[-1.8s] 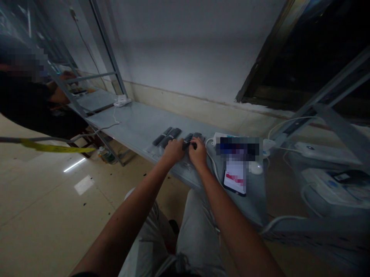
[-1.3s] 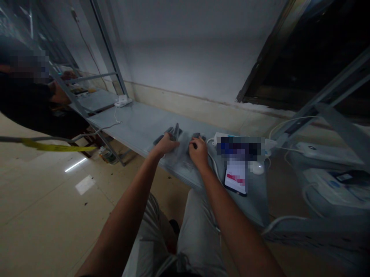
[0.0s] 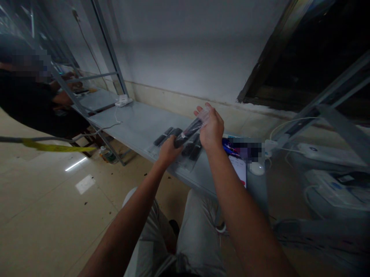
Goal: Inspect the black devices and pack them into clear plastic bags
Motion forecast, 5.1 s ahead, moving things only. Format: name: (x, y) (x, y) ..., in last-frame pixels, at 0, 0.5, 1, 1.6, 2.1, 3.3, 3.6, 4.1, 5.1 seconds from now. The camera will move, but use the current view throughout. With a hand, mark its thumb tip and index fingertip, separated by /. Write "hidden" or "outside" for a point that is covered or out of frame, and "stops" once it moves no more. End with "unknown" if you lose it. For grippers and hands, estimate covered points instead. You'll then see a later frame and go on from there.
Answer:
black remote control: (187, 133) (183, 134) (162, 130) (186, 138) stops
clear plastic bag: (195, 125) (197, 122) (205, 128) (204, 135) (207, 137) (207, 140) (206, 140) (207, 139) (211, 138)
left hand: (182, 146)/(179, 140) (181, 144)/(174, 135) (167, 139)/(158, 136) (186, 146)/(179, 137) (178, 139)/(176, 135) (175, 138)/(174, 139) (174, 138)/(173, 139) (174, 138)/(173, 139) (165, 135)/(170, 138)
right hand: (212, 106)/(205, 104) (194, 114)/(195, 116) (216, 123)/(211, 119) (201, 130)/(195, 129) (197, 135)/(196, 131) (199, 133)/(196, 133) (198, 133)/(196, 132) (198, 133)/(196, 132) (204, 134)/(200, 133)

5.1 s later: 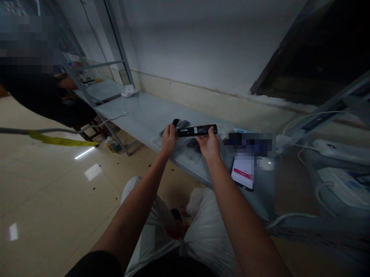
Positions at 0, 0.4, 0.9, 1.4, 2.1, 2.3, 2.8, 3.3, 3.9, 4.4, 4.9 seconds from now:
left hand: (172, 126)/(177, 130) (167, 124)/(176, 128) (171, 125)/(175, 130) (189, 137)/(183, 128) (179, 127)/(182, 129) (180, 128)/(180, 137) (181, 129)/(179, 138) (180, 128)/(182, 136) (178, 129)/(180, 128) (176, 131)/(177, 132) (176, 131)/(174, 132)

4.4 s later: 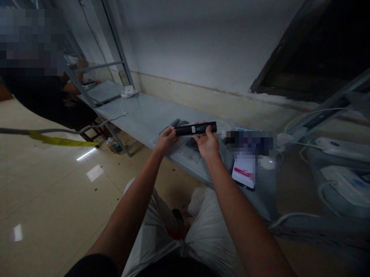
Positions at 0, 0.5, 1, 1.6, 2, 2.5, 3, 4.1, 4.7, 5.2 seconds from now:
black remote control: (195, 129) (191, 129) (159, 129) (160, 132) (162, 131) (179, 128) (189, 125) (209, 121) stops
clear plastic bag: (220, 129) (216, 128) (198, 128) (197, 129) (196, 129) (196, 128) (194, 126) (200, 125) stops
left hand: (176, 131)/(177, 131) (175, 131)/(173, 132) (145, 130)/(143, 135) (144, 131)/(143, 136) (148, 129)/(146, 134) (164, 125)/(160, 130) (172, 124)/(170, 130) unknown
right hand: (209, 125)/(206, 122) (208, 125)/(205, 123) (204, 127)/(207, 123) (203, 128)/(208, 122) (202, 128)/(207, 122) (200, 127)/(206, 120) (198, 124)/(203, 120) (194, 127)/(197, 123) (201, 125)/(203, 123) (200, 125)/(201, 123)

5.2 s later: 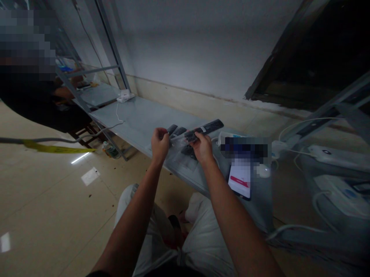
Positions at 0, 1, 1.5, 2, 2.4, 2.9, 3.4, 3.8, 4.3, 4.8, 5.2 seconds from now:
black remote control: (204, 130) (206, 131) (203, 133) (196, 131) (186, 133) (171, 130) (173, 131) (173, 132) (173, 131) (173, 130) (169, 133)
clear plastic bag: (195, 135) (197, 135) (195, 137) (191, 135) (185, 135) (169, 132) (172, 133) (172, 133) (172, 132) (172, 132) (165, 137)
black remote control: (187, 148) (187, 148) (187, 148) (187, 148) (187, 148) (187, 148) (187, 148) (187, 148) (187, 148) (187, 148) (192, 141)
clear plastic bag: (185, 152) (185, 152) (185, 152) (185, 152) (185, 152) (185, 152) (185, 152) (185, 152) (185, 152) (185, 152) (191, 144)
left hand: (168, 135)/(166, 134) (174, 142)/(171, 141) (172, 144)/(168, 142) (176, 134)/(174, 132) (186, 140)/(183, 133) (171, 133)/(169, 129) (174, 134)/(173, 126) (178, 138)/(174, 128) (174, 134)/(173, 127) (177, 132)/(177, 128) (189, 149)/(190, 142)
right hand: (196, 133)/(196, 131) (199, 133)/(199, 130) (197, 134)/(197, 131) (188, 137)/(189, 133) (178, 148)/(177, 143) (204, 138)/(202, 135) stops

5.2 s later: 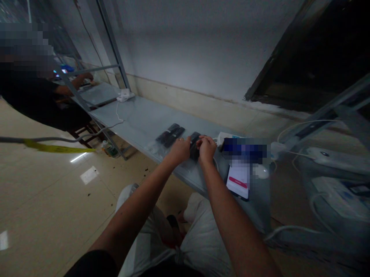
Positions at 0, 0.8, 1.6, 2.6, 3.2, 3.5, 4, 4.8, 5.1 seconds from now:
black remote control: (191, 141) (191, 132) (191, 140) (163, 143) (188, 143) (190, 143) (187, 142) (190, 143) (188, 145)
clear plastic bag: (190, 144) (190, 133) (202, 128) (202, 142) (209, 138) (213, 139) (212, 138) (216, 138) (216, 138)
left hand: (188, 149)/(189, 142) (181, 146)/(184, 134) (188, 149)/(186, 142) (168, 153)/(160, 144) (187, 150)/(182, 139) (181, 142)/(177, 143) (178, 142)/(177, 143) (164, 134)/(176, 141) (162, 134)/(175, 142)
right hand: (203, 140)/(201, 138) (198, 130)/(196, 132) (221, 110)/(209, 111) (216, 132)/(206, 131) (195, 136)/(195, 136) (203, 135)/(201, 135) (202, 133)/(199, 135) (209, 134)/(206, 135) (207, 134)/(204, 136)

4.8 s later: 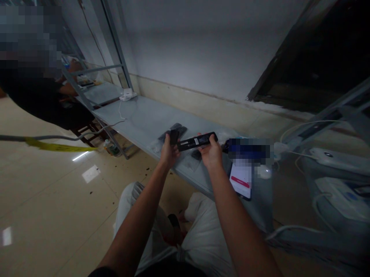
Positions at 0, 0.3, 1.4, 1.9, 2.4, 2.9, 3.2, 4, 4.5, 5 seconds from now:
black remote control: (197, 141) (196, 142) (199, 141) (198, 141) (200, 142) (198, 142) (194, 141) (159, 144) (165, 145) (179, 141)
clear plastic bag: (219, 138) (219, 138) (224, 136) (224, 136) (225, 137) (222, 137) (219, 136) (198, 138) (199, 138) (193, 138)
left hand: (167, 133)/(179, 141) (165, 133)/(178, 141) (183, 146)/(188, 141) (187, 146)/(182, 141) (183, 145)/(184, 141) (182, 145)/(181, 149) (183, 145)/(180, 148) (145, 144)/(144, 148) (153, 143)/(151, 147) (167, 141)/(160, 145)
right hand: (211, 133)/(208, 135) (210, 133)/(207, 136) (212, 135)/(209, 134) (212, 134)/(210, 133) (214, 134)/(212, 134) (212, 134)/(208, 135) (212, 132)/(206, 131) (207, 134)/(206, 131) (207, 135)/(206, 132) (204, 135)/(204, 130)

